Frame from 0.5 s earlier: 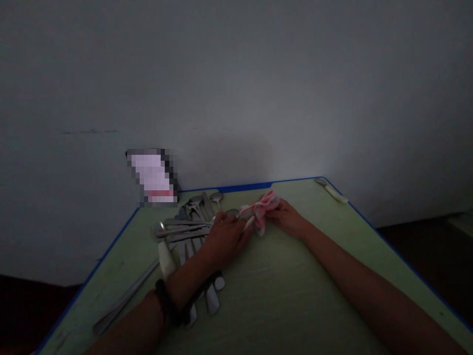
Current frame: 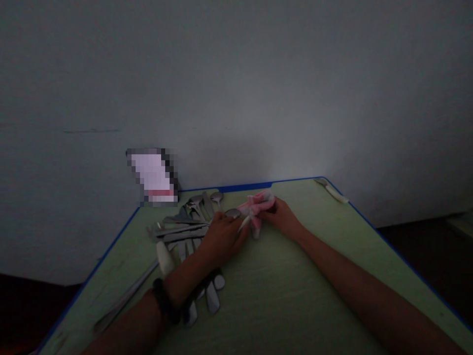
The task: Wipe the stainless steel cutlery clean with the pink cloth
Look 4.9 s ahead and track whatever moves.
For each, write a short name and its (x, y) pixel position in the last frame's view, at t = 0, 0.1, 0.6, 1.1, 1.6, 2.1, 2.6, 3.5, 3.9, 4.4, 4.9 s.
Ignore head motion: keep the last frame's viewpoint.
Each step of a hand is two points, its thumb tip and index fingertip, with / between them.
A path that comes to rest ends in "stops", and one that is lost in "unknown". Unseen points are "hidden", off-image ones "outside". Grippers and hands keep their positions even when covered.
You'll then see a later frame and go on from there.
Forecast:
fork with white handle: (248, 219) (247, 219) (249, 218) (254, 217) (256, 206) (251, 216) (251, 216) (254, 220) stops
pink and white cloth: (257, 210) (258, 210) (259, 208) (264, 200) (268, 196) (263, 204) stops
left hand: (248, 228)/(246, 229) (248, 229)/(246, 230) (249, 226)/(251, 221) (251, 228)/(260, 219) (243, 222)/(246, 207) (248, 228)/(253, 214) (248, 229)/(253, 215) (251, 238)/(259, 227) stops
right hand: (256, 213)/(255, 201) (256, 214)/(255, 201) (260, 206)/(256, 201) (269, 197)/(264, 196) (272, 193)/(267, 192) (263, 206)/(261, 199) (265, 201)/(261, 196) (263, 207)/(260, 204) stops

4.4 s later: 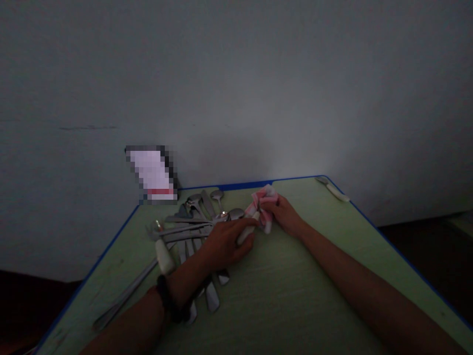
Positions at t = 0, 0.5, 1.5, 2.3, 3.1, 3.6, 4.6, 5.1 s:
fork with white handle: (255, 219) (255, 218) (262, 214) (264, 214) (260, 208) stops
left hand: (252, 237)/(260, 226) (252, 236)/(261, 228) (251, 238)/(257, 221) (258, 239)/(253, 233) (249, 226)/(249, 229) (248, 228)/(252, 231) stops
right hand: (263, 205)/(260, 202) (264, 204)/(260, 200) (268, 196)/(265, 192) stops

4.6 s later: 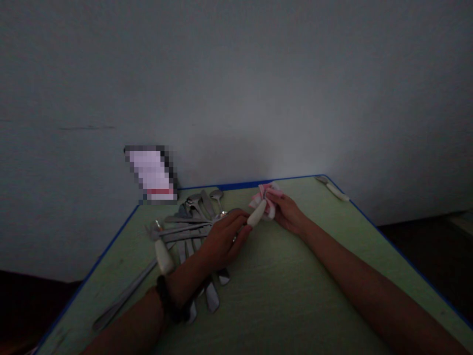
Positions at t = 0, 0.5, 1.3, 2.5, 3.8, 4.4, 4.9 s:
right hand: (267, 194)/(265, 192) (267, 194)/(266, 191) (266, 195)/(265, 191) (265, 204)/(261, 198) stops

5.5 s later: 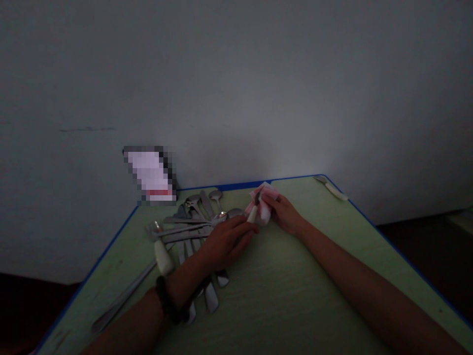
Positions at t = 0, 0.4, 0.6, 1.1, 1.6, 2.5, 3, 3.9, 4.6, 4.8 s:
right hand: (263, 197)/(256, 194) (261, 203)/(255, 196) (260, 204)/(255, 197) (262, 206)/(256, 200) (263, 203)/(256, 198) (262, 204)/(256, 198) (262, 203)/(255, 199) (260, 204)/(254, 203) (278, 183)/(258, 192) (275, 185)/(259, 198)

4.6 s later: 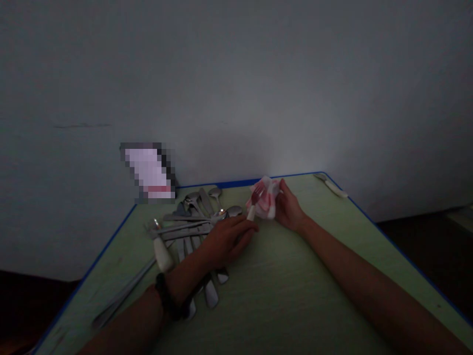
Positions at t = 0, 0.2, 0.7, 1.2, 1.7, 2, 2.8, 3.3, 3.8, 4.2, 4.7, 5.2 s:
right hand: (278, 180)/(257, 189) (274, 182)/(258, 195) (260, 197)/(255, 201) (264, 195)/(254, 200) (269, 195)/(256, 199) (259, 205)/(255, 199) (261, 202)/(254, 202) stops

